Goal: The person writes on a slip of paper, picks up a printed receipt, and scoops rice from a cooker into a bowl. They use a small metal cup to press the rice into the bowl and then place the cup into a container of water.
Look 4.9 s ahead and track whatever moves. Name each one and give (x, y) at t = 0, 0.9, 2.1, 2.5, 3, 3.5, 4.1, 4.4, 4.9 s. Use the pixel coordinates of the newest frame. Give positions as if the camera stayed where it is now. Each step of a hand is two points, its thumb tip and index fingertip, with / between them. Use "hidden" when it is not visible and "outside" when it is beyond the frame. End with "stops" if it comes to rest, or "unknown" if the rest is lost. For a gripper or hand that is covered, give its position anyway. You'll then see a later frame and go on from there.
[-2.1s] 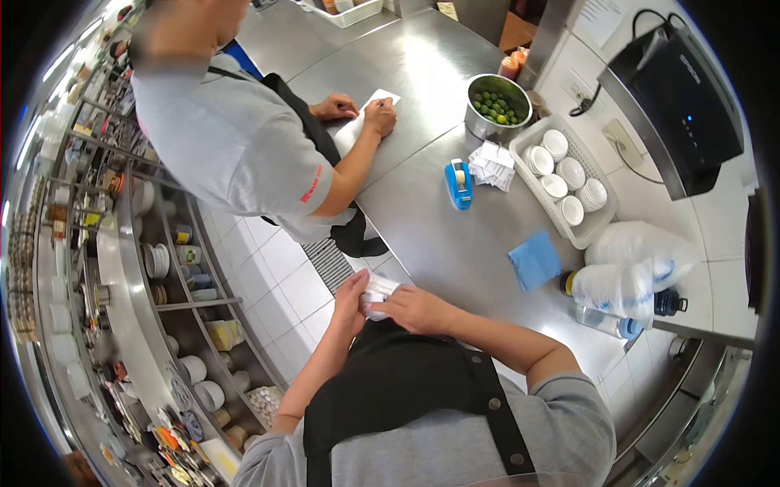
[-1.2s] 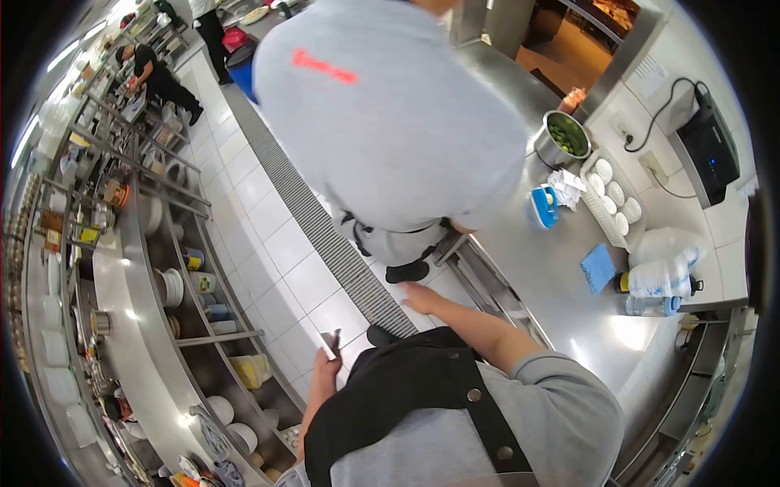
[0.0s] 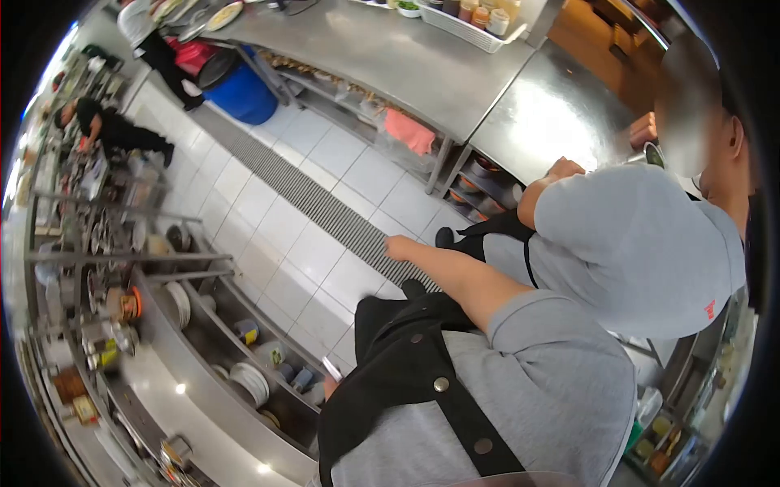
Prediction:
white printed receipt: (331, 368) (242, 112) (94, 100) (79, 153) (78, 135) (74, 150) (38, 164) stops
white printed receipt: (331, 368) (245, 122) (121, 74) (97, 106) (98, 113) (123, 125) (105, 133) (94, 142) (89, 145)
left hand: (337, 366)/(334, 361) (247, 108)/(252, 102) (116, 98)/(95, 110) (88, 155)/(81, 162) (88, 136)/(83, 137) (77, 156)/(74, 155) (41, 168)/(40, 165) (41, 169)/(40, 169) (52, 148)/(46, 154)
right hand: (391, 260)/(391, 253) (267, 134)/(282, 122) (127, 73)/(121, 69) (101, 107)/(96, 98) (101, 115)/(97, 107) (125, 123)/(120, 126) (107, 133)/(104, 133) (96, 141)/(93, 141) (91, 143)/(88, 144)

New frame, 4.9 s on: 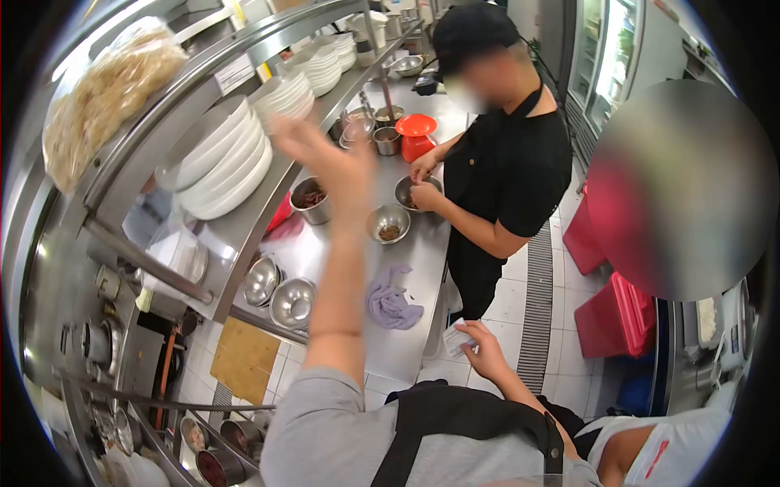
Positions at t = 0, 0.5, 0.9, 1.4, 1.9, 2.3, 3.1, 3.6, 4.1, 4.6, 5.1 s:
white printed receipt: (457, 338) (583, 406) (569, 483) outside outside outside hidden hidden hidden hidden hidden
left hand: (364, 128)/(314, 107) (572, 406)/(585, 379) (573, 472)/(574, 470) outside outside unknown
right hand: (466, 345)/(459, 326) (579, 419)/(596, 405) outside outside outside outside unknown

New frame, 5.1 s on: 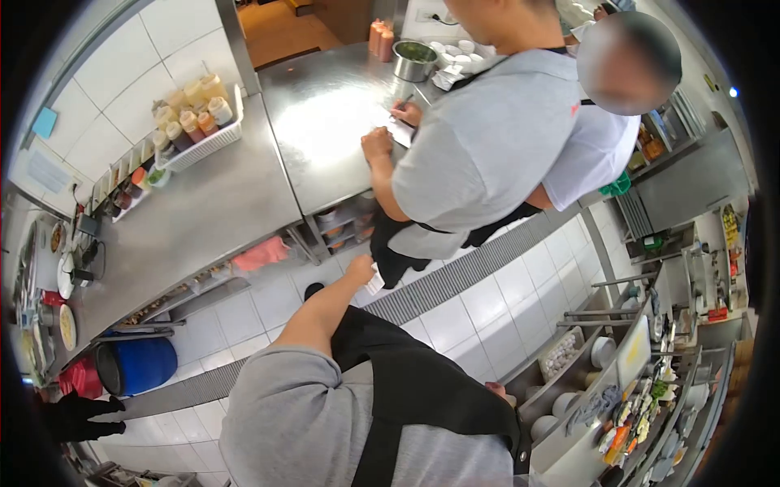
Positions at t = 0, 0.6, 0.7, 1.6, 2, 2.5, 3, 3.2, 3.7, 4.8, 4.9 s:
white printed receipt: (374, 281) (279, 198) (281, 201) (286, 219) (286, 218) (287, 219) (324, 270) (371, 300) (472, 349) (552, 187) (554, 189)
left hand: (373, 270)/(371, 267) (269, 184)/(269, 188) (273, 185)/(272, 188) (288, 206)/(288, 205) (287, 205)/(288, 204) (288, 205)/(289, 204) (332, 259)/(333, 256) (383, 293)/(380, 288) (476, 335)/(477, 332) (547, 186)/(545, 185) (548, 188)/(546, 187)
right hand: (484, 385)/(483, 385) (397, 307)/(400, 306) (379, 285)/(383, 284) (361, 346)/(361, 349) (349, 305)/(354, 307) (349, 317)/(353, 320) (366, 329)/(369, 330) (382, 345)/(383, 344) (450, 402)/(447, 403) (550, 159)/(546, 151) (544, 150)/(540, 143)

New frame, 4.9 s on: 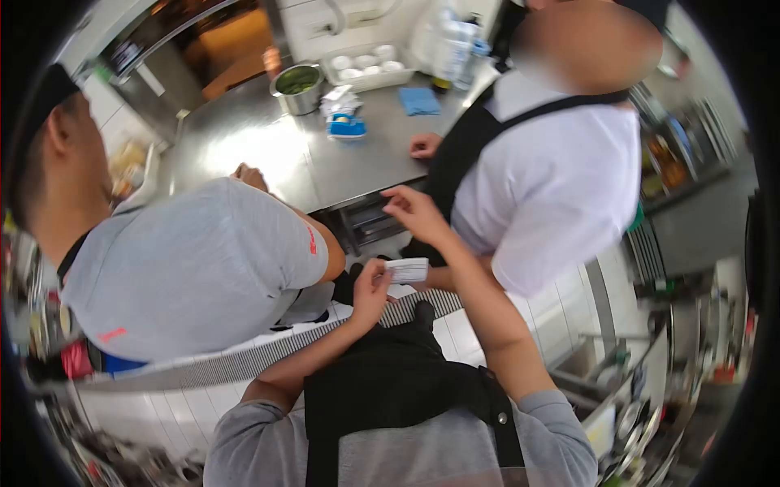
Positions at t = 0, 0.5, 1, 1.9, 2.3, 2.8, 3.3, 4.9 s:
white printed receipt: (407, 270) (418, 256) (346, 403) (333, 364) (338, 287) (355, 146) (362, 116) hidden
left hand: (390, 270)/(390, 267) (405, 257)/(404, 259) (335, 407)/(335, 410) (326, 366)/(322, 369) (350, 357)/(345, 361) (352, 152)/(348, 153) (360, 127)/(356, 123) (388, 407)/(387, 411)
right hand: (389, 210)/(388, 197) (365, 173)/(377, 153) (347, 136)/(354, 120) (358, 130)/(358, 131) (365, 144)/(368, 145) (358, 113)/(360, 116) (357, 95)/(354, 97) (348, 162)/(346, 141)

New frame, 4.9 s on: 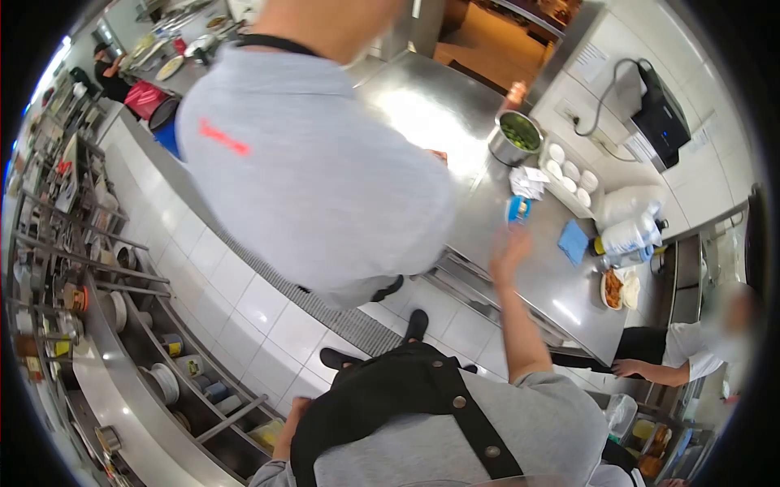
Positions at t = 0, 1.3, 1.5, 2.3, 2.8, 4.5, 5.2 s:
left hand: (314, 399)/(310, 400) (183, 358)/(187, 364) (173, 341)/(176, 347) (113, 252)/(113, 254) (113, 250)/(114, 253) unknown
right hand: (498, 239)/(515, 226) (216, 221)/(220, 219) (207, 217)/(210, 215) (180, 225)/(184, 223) (170, 171)/(174, 170) (124, 162)/(127, 160) (132, 149)/(135, 149)

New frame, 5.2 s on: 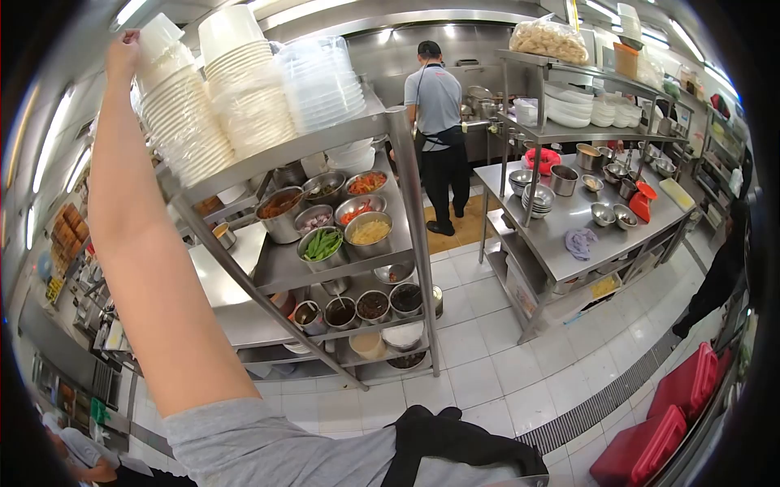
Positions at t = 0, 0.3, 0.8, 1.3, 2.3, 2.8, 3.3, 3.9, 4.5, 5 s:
white paper bowl: (158, 43) (172, 50) (571, 448) hidden hidden hidden hidden hidden hidden hidden
left hand: (136, 31)/(138, 29) outside (564, 427)/(567, 426) (498, 388)/(501, 383) outside unknown
right hand: (535, 454)/(535, 455) (526, 468)/(524, 469) (574, 449)/(583, 440) unknown

